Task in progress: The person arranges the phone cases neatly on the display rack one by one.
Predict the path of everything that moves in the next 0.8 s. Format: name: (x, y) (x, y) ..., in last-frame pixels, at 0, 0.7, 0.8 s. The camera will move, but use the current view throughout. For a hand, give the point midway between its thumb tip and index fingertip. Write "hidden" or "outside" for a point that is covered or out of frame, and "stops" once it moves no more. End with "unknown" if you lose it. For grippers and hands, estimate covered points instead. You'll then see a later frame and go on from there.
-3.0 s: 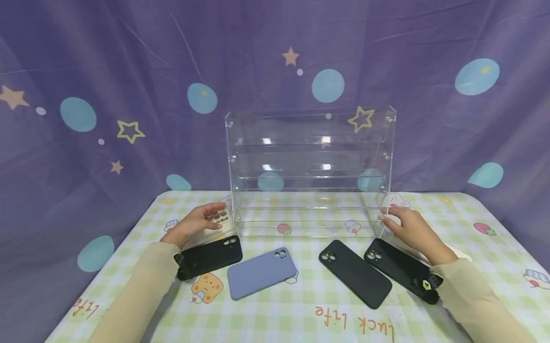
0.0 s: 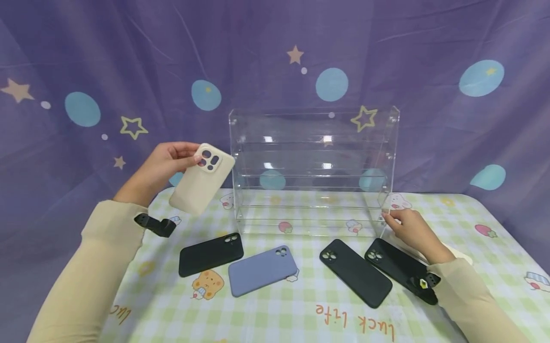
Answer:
cream phone case: (202, 179) (272, 142) (281, 134)
left hand: (198, 152) (259, 114) (267, 105)

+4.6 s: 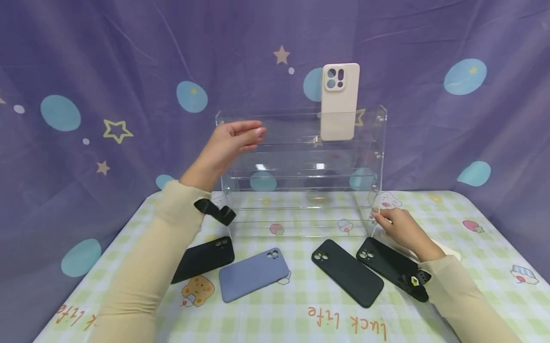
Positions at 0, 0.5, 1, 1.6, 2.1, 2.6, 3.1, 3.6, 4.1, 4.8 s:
black phone case: (205, 259) (205, 259) (205, 259) (205, 259) (205, 258) (205, 258) (205, 258) (198, 262) (195, 258) (214, 218)
left hand: (256, 128) (218, 193) (208, 228) (207, 239) (212, 245) (214, 247) (214, 247) (208, 240) (201, 235) (207, 193)

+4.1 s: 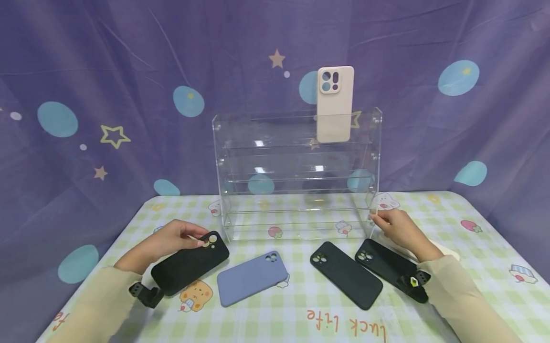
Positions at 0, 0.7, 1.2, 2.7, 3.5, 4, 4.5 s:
black phone case: (191, 263) (207, 223) (232, 188) (242, 93) (230, 78) (248, 102) (254, 110)
left hand: (199, 239) (205, 197) (221, 163) (214, 77) (200, 71) (226, 83) (235, 90)

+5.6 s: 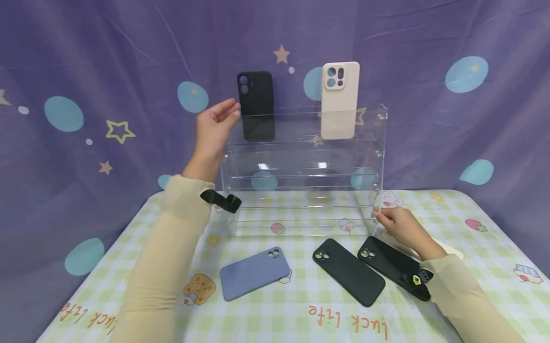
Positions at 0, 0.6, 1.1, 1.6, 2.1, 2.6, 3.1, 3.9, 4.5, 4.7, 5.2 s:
lavender-blue phone case: (255, 273) (255, 273) (255, 273) (255, 273) (259, 277) (261, 277) (259, 278) (252, 276) (258, 241) (259, 218) (253, 169)
left hand: (230, 107) (247, 188) (265, 242) (271, 250) (276, 258) (276, 260) (277, 251) (271, 247) (257, 207) (251, 185) (233, 136)

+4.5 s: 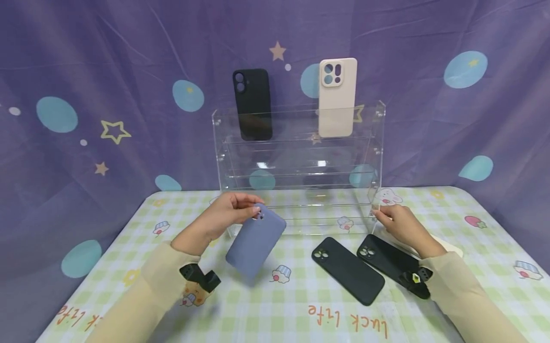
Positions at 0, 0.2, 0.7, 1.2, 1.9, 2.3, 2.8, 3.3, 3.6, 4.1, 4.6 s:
lavender-blue phone case: (256, 241) (257, 218) (250, 168) (242, 129) (245, 119) (247, 124) (249, 139) stops
left hand: (255, 206) (248, 184) (230, 135) (211, 95) (217, 92) (221, 98) (224, 110) (227, 116) (225, 116) (226, 119) (217, 136)

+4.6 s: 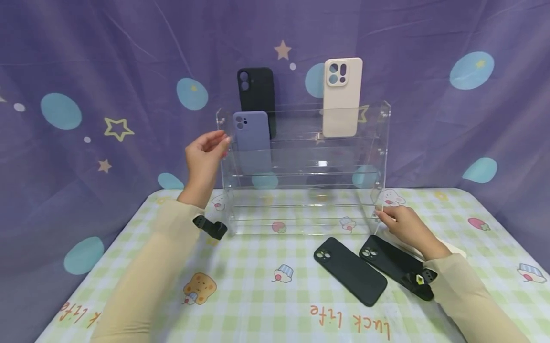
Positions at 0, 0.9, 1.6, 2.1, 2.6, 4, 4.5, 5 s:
cream phone case: hidden (420, 248) (420, 248) (420, 248) (421, 244) (425, 236) (426, 208) (414, 170)
left hand: (221, 135) (219, 197) (223, 207) stops
right hand: (376, 218) (379, 216) (392, 227) (389, 226) (389, 226) (404, 203) (412, 178) (420, 135)

